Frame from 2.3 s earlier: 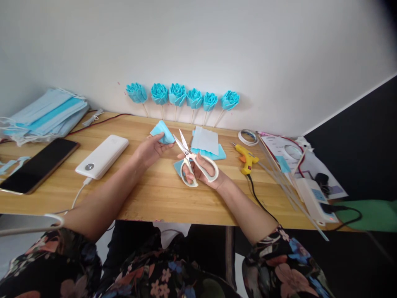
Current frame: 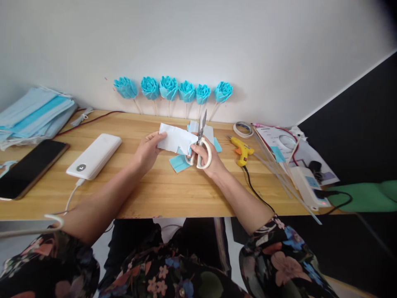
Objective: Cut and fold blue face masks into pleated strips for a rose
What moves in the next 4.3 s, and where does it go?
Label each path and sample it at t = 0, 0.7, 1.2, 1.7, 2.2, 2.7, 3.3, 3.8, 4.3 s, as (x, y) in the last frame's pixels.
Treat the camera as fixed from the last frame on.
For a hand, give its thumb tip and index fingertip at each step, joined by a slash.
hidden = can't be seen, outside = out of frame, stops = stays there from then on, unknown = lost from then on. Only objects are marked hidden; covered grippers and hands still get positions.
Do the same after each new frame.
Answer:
white-handled scissors: (200, 145) (195, 146) (204, 142) (215, 136) (214, 138) (212, 139) (202, 141) (206, 140) (210, 138)
white and blue pleated mask piece: (177, 139) (175, 161) (182, 152) (193, 144) (192, 143) (189, 145) (177, 149) (180, 151) (182, 154)
left hand: (167, 132)/(168, 138) (181, 147)/(178, 151) (178, 141)/(176, 133) (178, 140)/(179, 146) unknown
right hand: (190, 145)/(191, 137) (186, 151)/(186, 138) (190, 147)/(193, 135) (202, 136)/(207, 124) (200, 139)/(204, 125) (198, 140)/(203, 124) (195, 138)/(191, 133) (193, 143)/(194, 133) (196, 139)/(199, 127)

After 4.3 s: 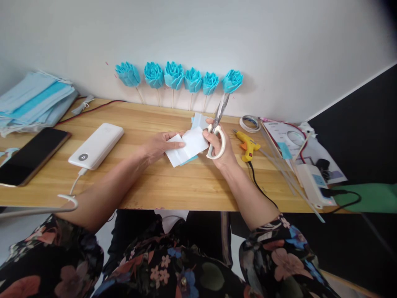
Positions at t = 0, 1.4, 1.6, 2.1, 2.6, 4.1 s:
white-handled scissors: (216, 131) (188, 153) (189, 152) (189, 151) (190, 148) (190, 146)
white and blue pleated mask piece: (187, 147) (155, 118) (156, 118) (162, 122) stops
left hand: (187, 144)/(188, 139) (168, 122)/(161, 110) (169, 122)/(161, 113) (177, 128)/(171, 122) (181, 130)/(176, 130) (176, 123)/(172, 127)
right hand: (202, 131)/(205, 119) (184, 148)/(176, 152) (184, 148)/(177, 152) (183, 146)/(177, 150) (184, 148)/(178, 149) (180, 153)/(177, 146)

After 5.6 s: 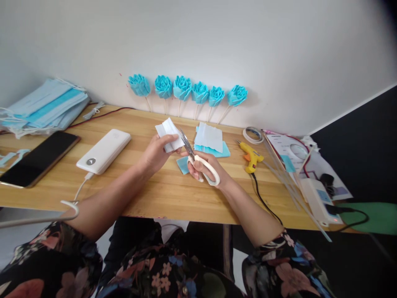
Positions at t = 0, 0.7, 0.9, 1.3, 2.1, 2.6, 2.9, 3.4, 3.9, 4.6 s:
white and blue pleated mask piece: (169, 135) (169, 133) (169, 134) (171, 133) (173, 133) (177, 139) (177, 137) (179, 134) (177, 133) (175, 131)
left hand: (179, 136)/(179, 138) (181, 132)/(178, 136) (181, 132)/(177, 135) (181, 133)/(178, 134) (182, 133)/(179, 135) (188, 141)/(183, 143) (187, 139)/(184, 140) (181, 131)/(186, 132) (179, 129)/(180, 129) (175, 126)/(175, 125)
right hand: (192, 163)/(181, 156) (189, 164)/(180, 155) (193, 164)/(181, 154) (193, 164)/(181, 154) (202, 162)/(181, 155) (202, 158)/(186, 159) (202, 156)/(189, 159) (205, 154)/(187, 155) (203, 155)/(185, 151) (201, 156)/(184, 152)

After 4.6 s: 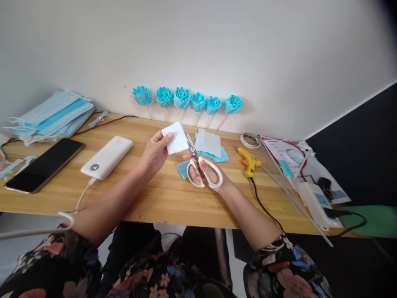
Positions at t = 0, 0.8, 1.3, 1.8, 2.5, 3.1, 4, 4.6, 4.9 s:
white-handled scissors: (197, 161) (195, 163) (196, 162) (198, 163) (197, 161) (197, 161) (200, 196) (202, 193) (202, 193)
white and blue pleated mask piece: (176, 137) (171, 141) (177, 146) (176, 144) (179, 146) (180, 147) (169, 141) (181, 153) (187, 150)
left hand: (175, 133)/(176, 132) (181, 137)/(179, 138) (187, 144)/(183, 150) (185, 144)/(182, 147) (190, 149)/(185, 153) (190, 149)/(185, 152) (178, 140)/(175, 136) (190, 152)/(187, 152) (186, 147)/(181, 152)
right hand: (200, 161)/(184, 158) (198, 163)/(181, 161) (198, 162)/(184, 161) (200, 161)/(185, 163) (202, 159)/(189, 166) (201, 158)/(186, 161) (205, 205)/(187, 188) (184, 150)/(183, 141) (192, 146)/(190, 142)

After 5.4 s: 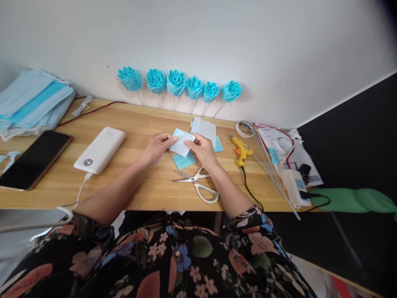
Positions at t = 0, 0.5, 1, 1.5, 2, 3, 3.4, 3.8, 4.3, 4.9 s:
white and blue pleated mask piece: (182, 142) (175, 140) (176, 141) (179, 134) (176, 133) (184, 142) (185, 144) (183, 148) (183, 148) (183, 144)
left hand: (180, 138)/(173, 144) (175, 133)/(173, 139) (176, 135)/(176, 138) (177, 142)/(180, 129) (178, 136)/(169, 144) (185, 144)/(181, 146) (184, 145)/(180, 149) (184, 143)/(178, 149) (182, 143)/(179, 149) (181, 141)/(178, 146)
right hand: (183, 141)/(184, 137) (201, 131)/(201, 130) (202, 131)/(202, 131) (206, 128)/(206, 128) (186, 142)/(187, 141) (188, 138)/(187, 138) (189, 137)/(191, 124) (189, 137)/(190, 136) (187, 138)/(185, 135) (192, 135)/(187, 133)

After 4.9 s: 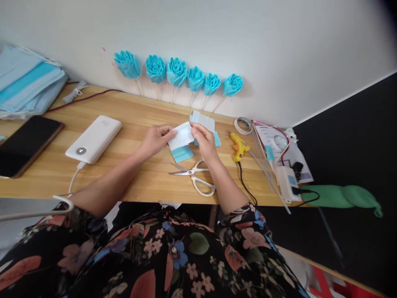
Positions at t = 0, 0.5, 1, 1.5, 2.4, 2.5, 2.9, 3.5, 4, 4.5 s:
white and blue pleated mask piece: (181, 136) (182, 138) (167, 122) (168, 125) (173, 142) (174, 142) (177, 132) stops
small blue mask square: (182, 153) (182, 153) (182, 153) (177, 145) (178, 139) (178, 140) (182, 137) (196, 125) (198, 125) (182, 136)
left hand: (180, 132)/(176, 138) (182, 133)/(174, 141) (165, 117)/(162, 122) (165, 119)/(162, 124) (181, 130)/(176, 136) (181, 132)/(177, 135) (178, 131)/(176, 132) (174, 127)/(171, 130) (173, 125)/(170, 128) (176, 127)/(174, 127)
right hand: (191, 127)/(186, 126) (187, 130)/(188, 137) (184, 134)/(183, 136) (185, 139)/(184, 141) (180, 139)/(174, 123) (183, 137)/(175, 123) (183, 132)/(187, 126) (199, 122)/(201, 130) (204, 123)/(203, 123) (190, 130)/(186, 125)

